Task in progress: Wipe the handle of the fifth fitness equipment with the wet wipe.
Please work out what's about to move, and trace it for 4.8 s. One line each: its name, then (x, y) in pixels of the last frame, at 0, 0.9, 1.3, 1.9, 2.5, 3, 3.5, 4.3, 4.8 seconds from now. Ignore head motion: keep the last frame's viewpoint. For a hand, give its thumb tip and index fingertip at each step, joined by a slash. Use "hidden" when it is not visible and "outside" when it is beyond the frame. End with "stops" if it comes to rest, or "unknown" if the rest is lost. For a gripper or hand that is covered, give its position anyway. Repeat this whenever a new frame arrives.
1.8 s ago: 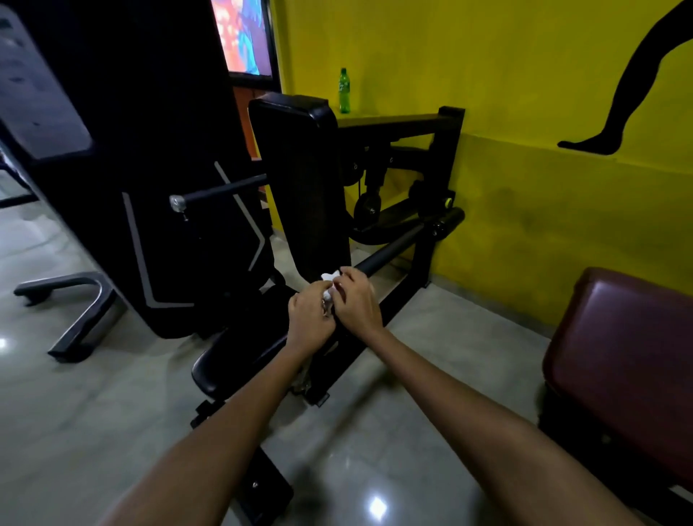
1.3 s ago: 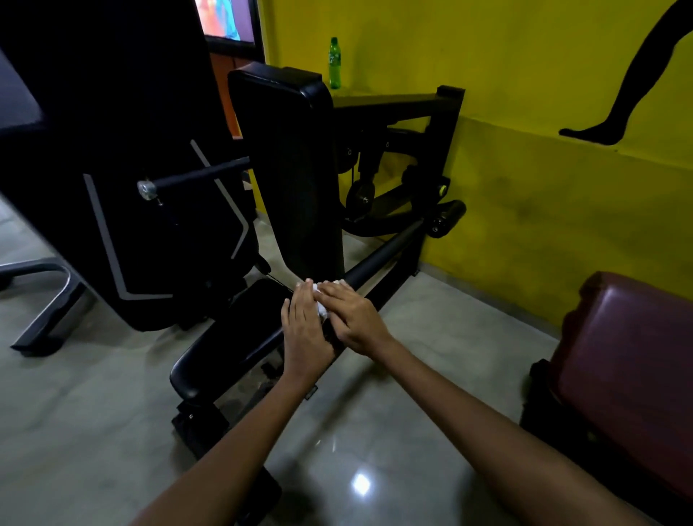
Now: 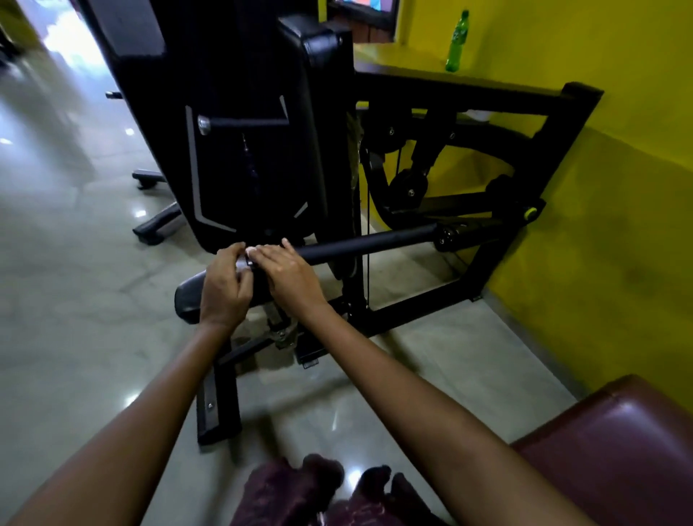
white wet wipe: (249, 254) (343, 239) (373, 234) (420, 223) (424, 222) (424, 222) (423, 224) (335, 243) (334, 246)
left hand: (245, 265)/(243, 247) (287, 293)/(260, 268) (290, 287)/(267, 259) (289, 282)/(266, 257) (287, 288)/(267, 259) stops
right hand: (272, 272)/(256, 249) (362, 257)/(345, 241) (384, 261)/(369, 240) (412, 244)/(424, 222) (423, 239)/(422, 245) (424, 238)/(420, 222) (427, 242)/(420, 234) (354, 281)/(339, 248) (350, 290)/(335, 255)

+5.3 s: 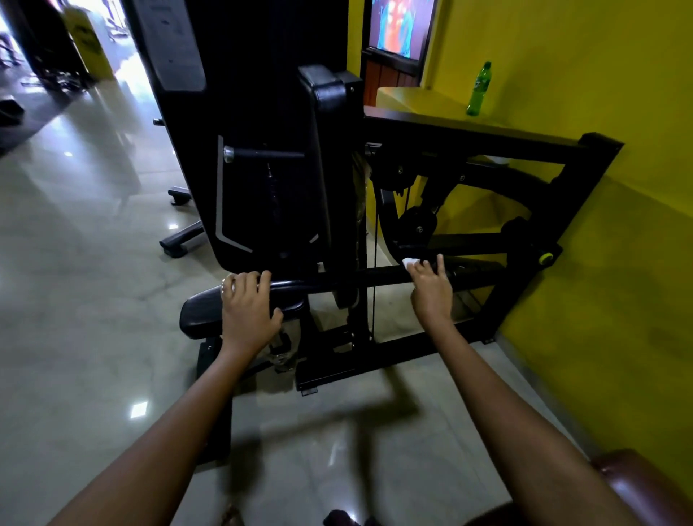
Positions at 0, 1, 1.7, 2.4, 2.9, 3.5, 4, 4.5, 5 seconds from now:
white wet wipe: (410, 264) (414, 250) (398, 264) (389, 263) (353, 270) (337, 269) (327, 275) (390, 313) (416, 301)
right hand: (430, 286)/(414, 265) (422, 250)/(418, 244) (412, 278)/(396, 260) (392, 265)/(385, 264) (355, 268)/(352, 267) (335, 268)/(332, 267) (339, 286)/(328, 269) (396, 306)/(386, 304) (414, 303)/(428, 290)

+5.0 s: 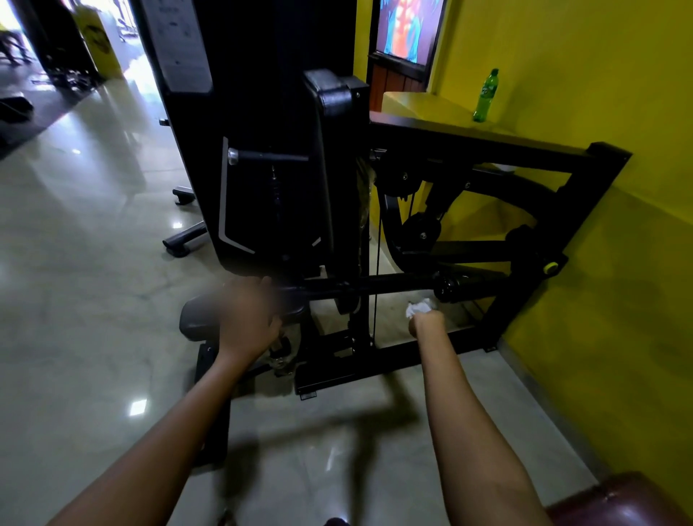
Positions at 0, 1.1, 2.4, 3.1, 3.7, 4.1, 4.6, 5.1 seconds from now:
white wet wipe: (419, 309) (414, 295) (340, 290) (359, 286) (343, 275) (319, 277) (266, 282) (242, 283)
left hand: (272, 322)/(261, 285) (272, 321)/(261, 285) (272, 321)/(262, 284) (273, 322)/(262, 285) (273, 324)/(262, 286) (255, 327)/(253, 280) (239, 322)/(237, 277) (243, 321)/(235, 282)
right hand: (417, 311)/(431, 298) (418, 294)/(413, 290) (343, 294)/(344, 289) (357, 282)/(360, 278) (336, 281)/(338, 279) (316, 283)/(318, 280) (267, 290)/(266, 286) (243, 298)/(242, 293)

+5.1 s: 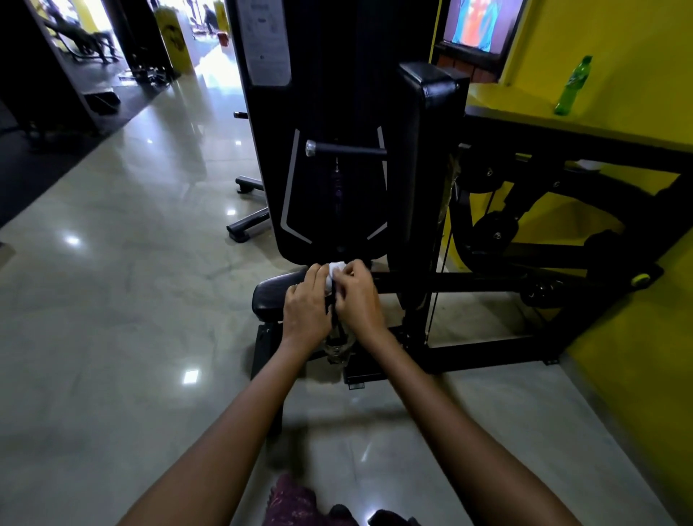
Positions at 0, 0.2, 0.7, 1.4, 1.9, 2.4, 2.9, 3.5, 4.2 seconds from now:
white wet wipe: (336, 271) (343, 275) (335, 269) (339, 271) (345, 271) (353, 275) (363, 262) (336, 272) (365, 279)
right hand: (337, 285)/(334, 281) (347, 284)/(340, 278) (342, 282)/(336, 278) (344, 284)/(337, 280) (356, 279)/(344, 272) (362, 284)/(352, 275) (371, 263)/(366, 259) (339, 290)/(335, 283) (378, 288)/(376, 287)

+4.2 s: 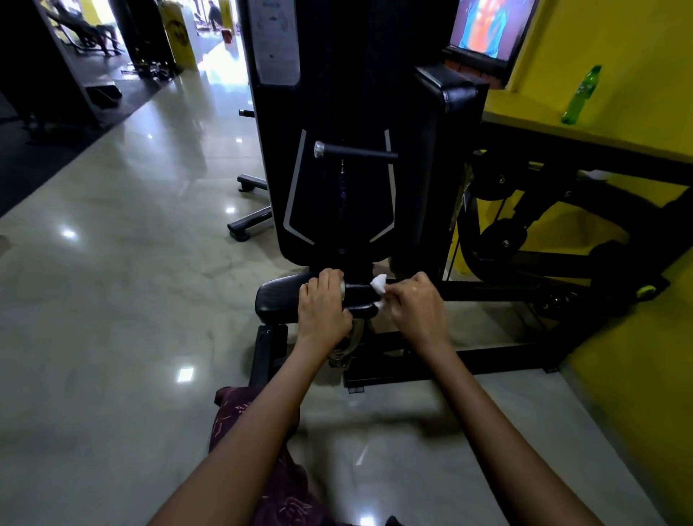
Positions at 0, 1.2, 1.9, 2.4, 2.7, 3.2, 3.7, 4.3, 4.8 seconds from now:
white wet wipe: (379, 285) (371, 280) (363, 320) (357, 307) (353, 306) (379, 301) (394, 301) (386, 301) (376, 302)
left hand: (342, 309)/(339, 275) (347, 312)/(340, 277) (352, 314)/(343, 274) (336, 282)/(345, 278) (335, 283)/(346, 279) (335, 281)/(345, 279) (341, 278)/(342, 282) (346, 277)/(350, 278) (351, 278)/(350, 279)
right hand: (391, 295)/(390, 294) (384, 284)/(375, 288) (371, 315)/(370, 310) (349, 312)/(350, 305) (351, 312)/(355, 304) (380, 311)/(382, 304) (389, 311)/(390, 303) (383, 314)/(389, 303) (380, 311)/(381, 302)

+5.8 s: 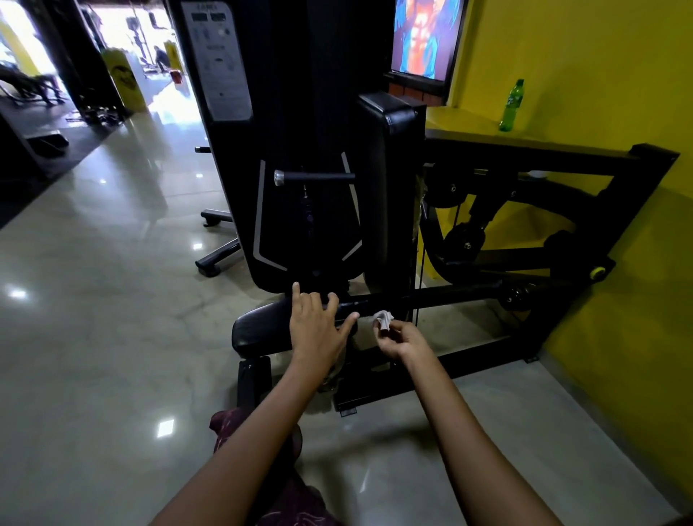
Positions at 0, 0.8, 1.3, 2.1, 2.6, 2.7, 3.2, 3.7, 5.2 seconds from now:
white wet wipe: (383, 320) (380, 323) (372, 324) (439, 308) (414, 294) (386, 294) (374, 293) (406, 293) (490, 275)
left hand: (355, 309)/(327, 288) (363, 314)/(330, 292) (365, 314)/(331, 290) (374, 322)/(332, 292) (363, 328)/(329, 299) (361, 330)/(328, 303) (355, 333)/(328, 301) (354, 332)/(329, 299) (395, 323)/(381, 279)
right hand: (377, 329)/(377, 319) (380, 331)/(380, 322) (371, 330)/(369, 322) (443, 310)/(446, 306) (408, 303)/(406, 295) (391, 303)/(389, 293) (391, 295)/(388, 291) (410, 295)/(411, 295) (496, 283)/(492, 283)

